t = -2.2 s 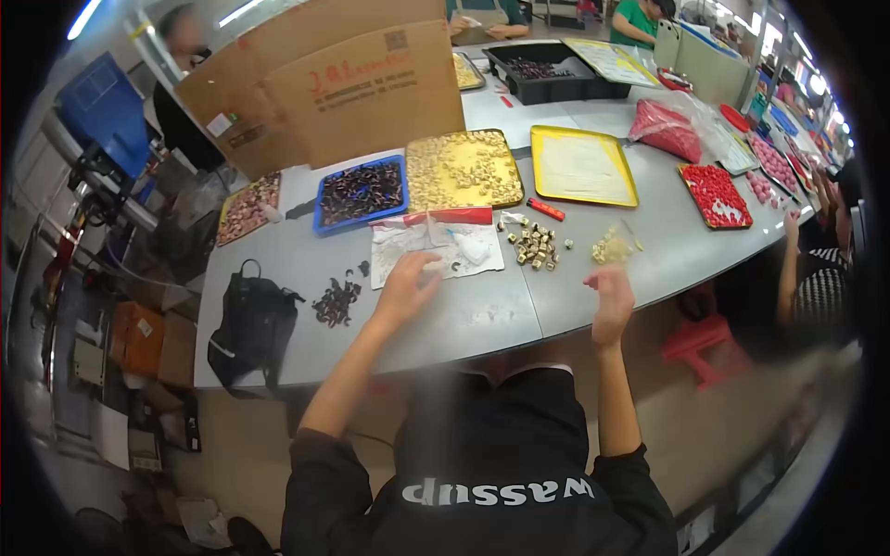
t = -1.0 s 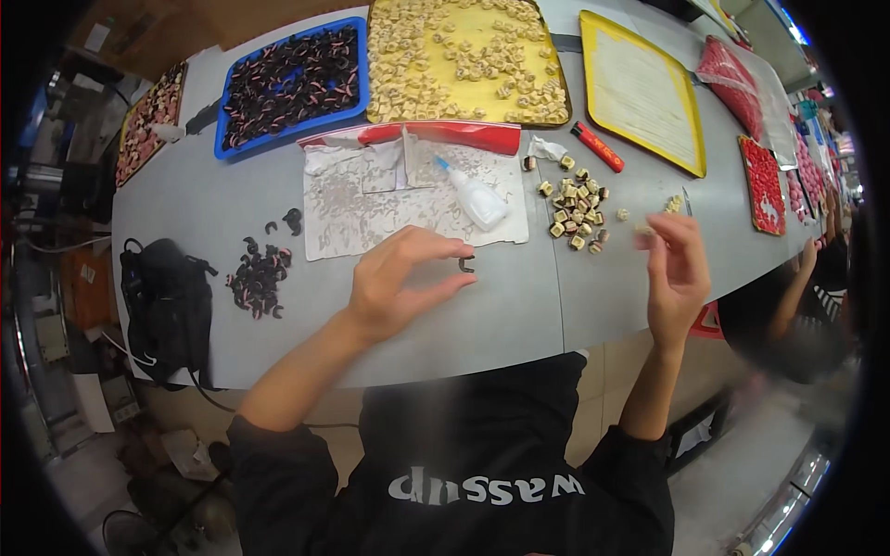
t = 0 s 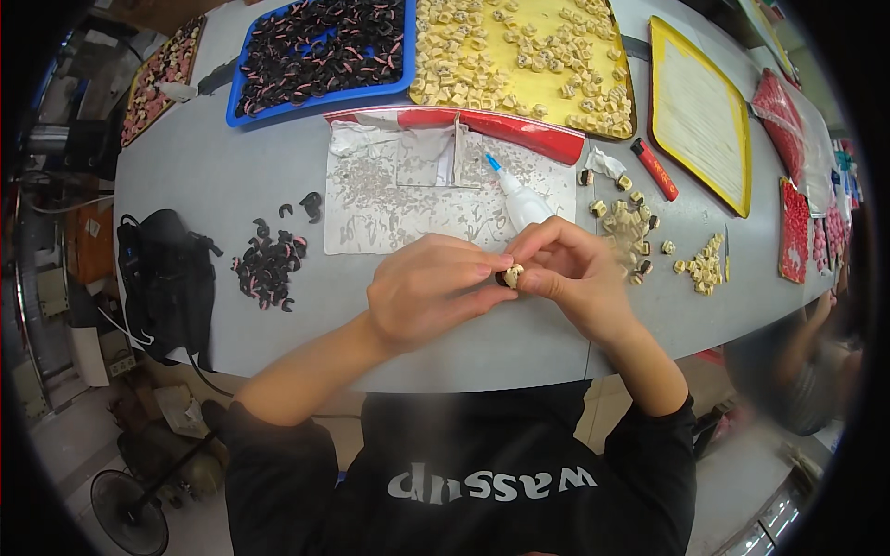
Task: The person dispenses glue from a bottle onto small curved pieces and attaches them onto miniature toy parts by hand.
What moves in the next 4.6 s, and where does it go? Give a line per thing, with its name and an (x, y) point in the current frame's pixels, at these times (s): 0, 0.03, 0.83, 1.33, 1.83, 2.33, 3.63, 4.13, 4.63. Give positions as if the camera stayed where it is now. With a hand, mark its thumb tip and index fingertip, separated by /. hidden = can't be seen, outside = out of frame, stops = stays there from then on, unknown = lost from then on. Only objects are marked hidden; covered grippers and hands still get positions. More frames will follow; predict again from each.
black curved hair piece: (502, 278) (502, 279) (510, 307) (502, 335) (502, 331) (501, 332) (493, 311) (497, 320) (497, 326)
cream miniature toy head: (513, 277) (513, 277) (518, 307) (509, 334) (512, 331) (509, 333) (502, 310) (505, 319) (506, 325)
left hand: (508, 296)/(489, 266) (507, 296)/(489, 269) (510, 319)/(501, 309) (496, 352)/(483, 342) (497, 353)/(478, 260) (490, 350)/(479, 273) (499, 329)/(480, 293) (499, 338)/(476, 331) (497, 342)/(484, 336)
right hand: (522, 284)/(517, 256) (521, 284)/(517, 256) (522, 313)/(535, 257) (516, 345)/(523, 276) (507, 348)/(503, 307) (497, 351)/(510, 317) (504, 326)/(523, 285) (507, 332)/(527, 295) (509, 337)/(537, 305)

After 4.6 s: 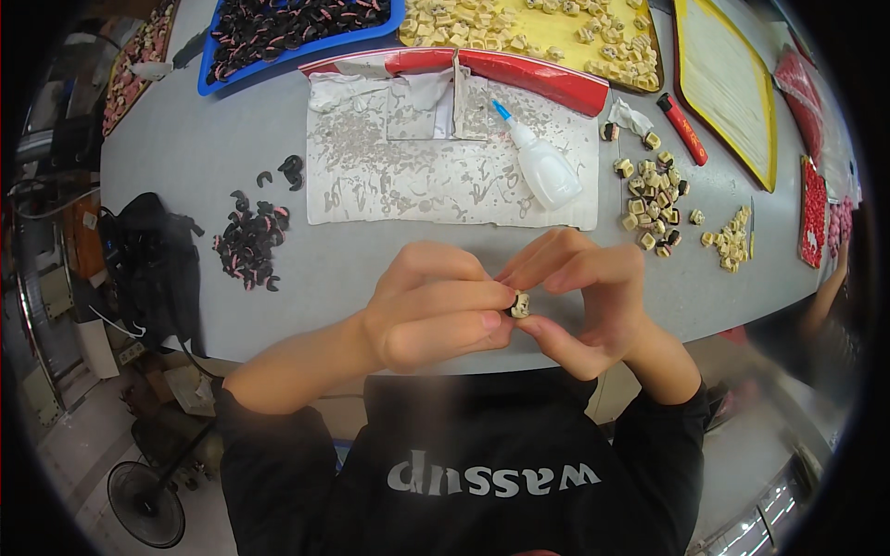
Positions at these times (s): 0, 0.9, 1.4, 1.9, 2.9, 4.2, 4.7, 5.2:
black curved hair piece: (510, 306) (512, 317) (506, 322) (512, 312) (517, 312) (523, 325) hidden hidden
cream miniature toy head: (520, 304) (520, 316) (517, 319) (526, 313) (530, 313) (534, 326) hidden hidden
left hand: (509, 322)/(494, 319) (504, 326)/(497, 323) (505, 330)/(467, 333) (508, 339)/(461, 261) (510, 335)/(494, 244) (509, 340)/(493, 255) (460, 227)/(464, 219) unknown
right hand: (524, 317)/(559, 284) (522, 327)/(537, 297) (516, 334)/(538, 298) (520, 325)/(524, 292) (509, 332)/(511, 296) (514, 331)/(516, 303) (654, 204)/(667, 179) (686, 203)/(699, 181)

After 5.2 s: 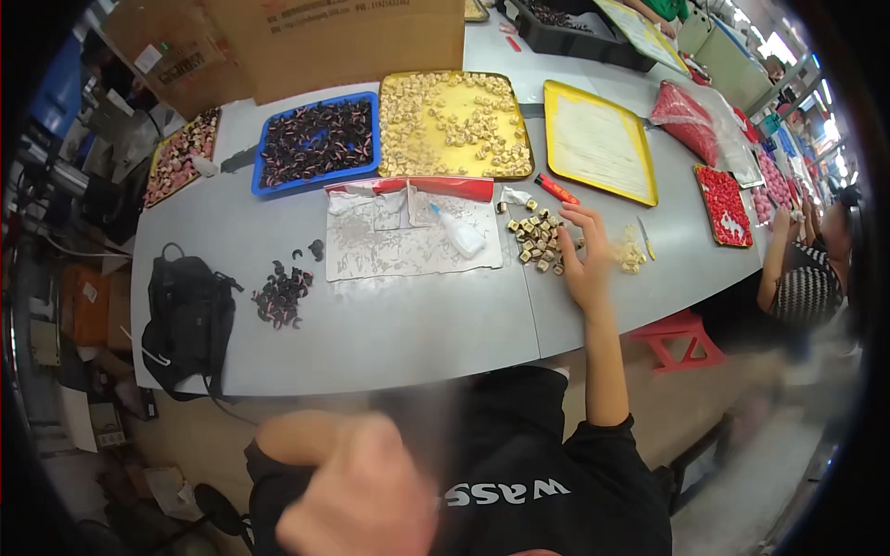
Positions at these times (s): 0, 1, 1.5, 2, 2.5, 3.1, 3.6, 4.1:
right hand: (574, 238)/(577, 220) (567, 229)/(566, 222) (574, 234)/(570, 228) (586, 239)/(578, 232) (588, 239)/(580, 233) (576, 247)/(570, 241) (518, 273)/(504, 267) (521, 284)/(509, 273)

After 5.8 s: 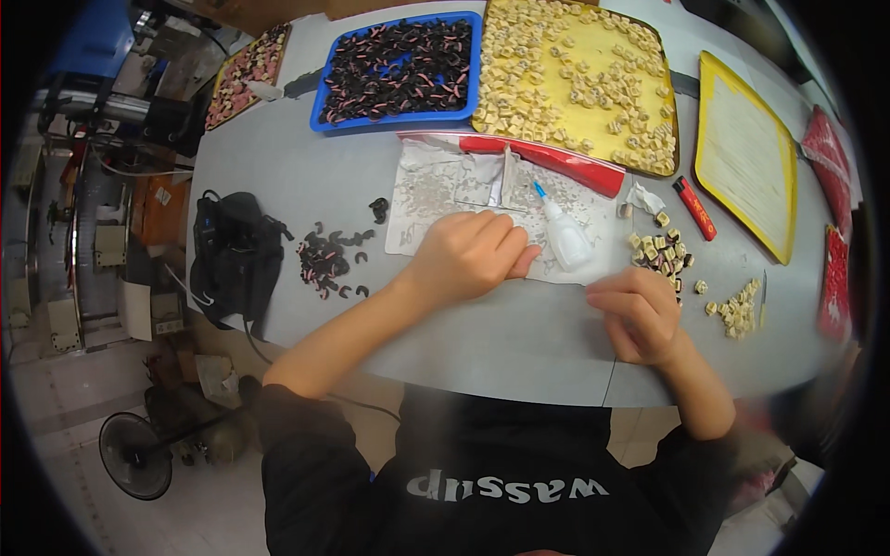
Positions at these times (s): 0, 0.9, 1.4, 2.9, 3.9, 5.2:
left hand: (522, 247)/(502, 249) (428, 270)/(433, 255) (468, 265)/(469, 246) (478, 261)/(484, 252) (497, 290)/(504, 278) (482, 256)/(481, 247)
right hand: (611, 308)/(599, 297) (511, 525)/outside (477, 542)/outside (477, 519)/outside (476, 519)/(464, 550) (562, 283)/(548, 266)

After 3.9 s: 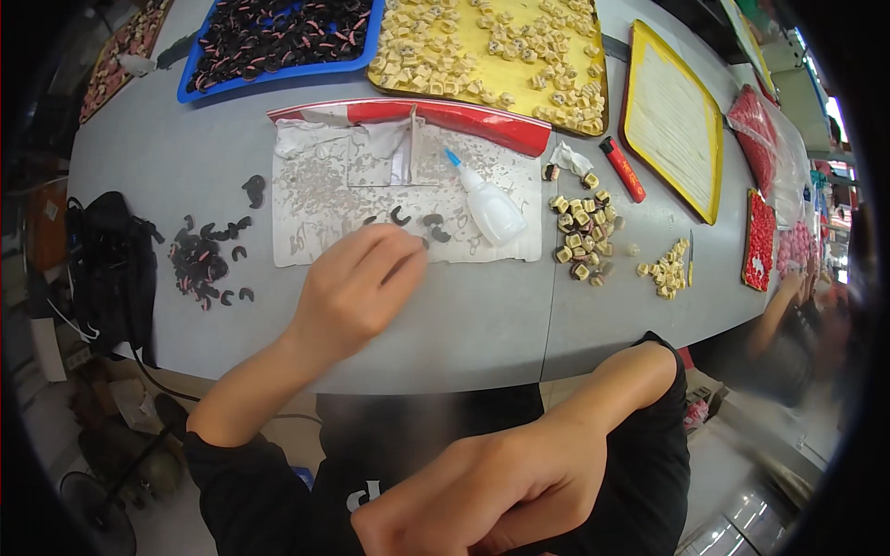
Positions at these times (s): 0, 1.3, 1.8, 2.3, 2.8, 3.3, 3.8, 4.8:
glue bottle with blue nozzle: (492, 210) (492, 210) (492, 210) (492, 210) (492, 210) (492, 210) (492, 210) (566, 124)
black curved hair piece: (370, 221) hidden hidden (374, 220) (389, 223) stops
black curved hair piece: (432, 220) (432, 220) (430, 217) (449, 199) stops
left hand: (403, 272)/(411, 258) (382, 234)/(382, 224) (366, 218)/(364, 211) (372, 223)/(375, 208) (372, 239)/(376, 186) (383, 240)/(390, 192) (384, 240)/(392, 198) (385, 239)/(387, 188)
right hand: outside (481, 257)/(466, 239) (470, 230)/(449, 214) (480, 206)/(463, 192) (441, 240)/(413, 217) (438, 228)/(419, 208) (492, 229)/(514, 188) (619, 97)/(544, 93)

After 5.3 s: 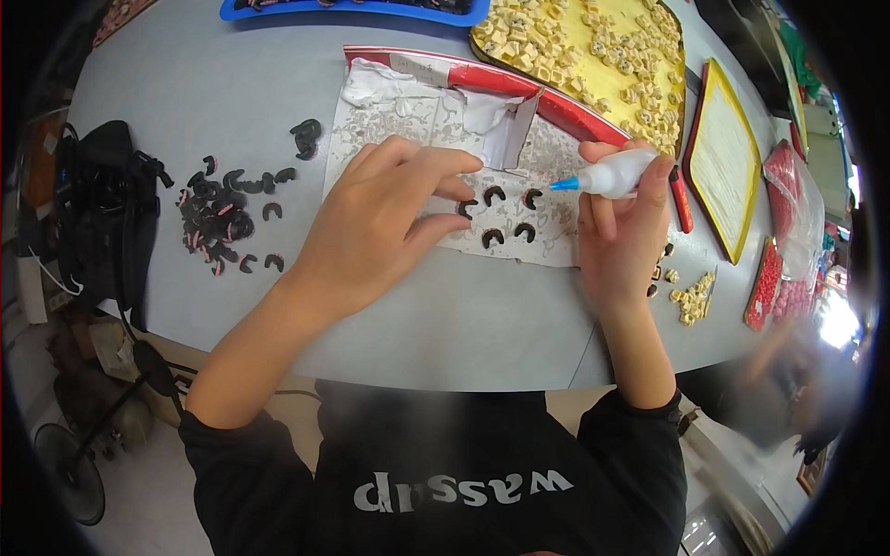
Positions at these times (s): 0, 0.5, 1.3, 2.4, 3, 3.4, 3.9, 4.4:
glue bottle with blue nozzle: (616, 174) (601, 180) (570, 188) (576, 186) (576, 186) (574, 187) (595, 188) hidden
right hand: (672, 157)/(616, 148) (635, 161)/(608, 144) (580, 182)/(581, 164) (590, 178)/(591, 161) (591, 176)/(594, 159) (590, 174)/(591, 161) (616, 175)/(611, 162) unknown

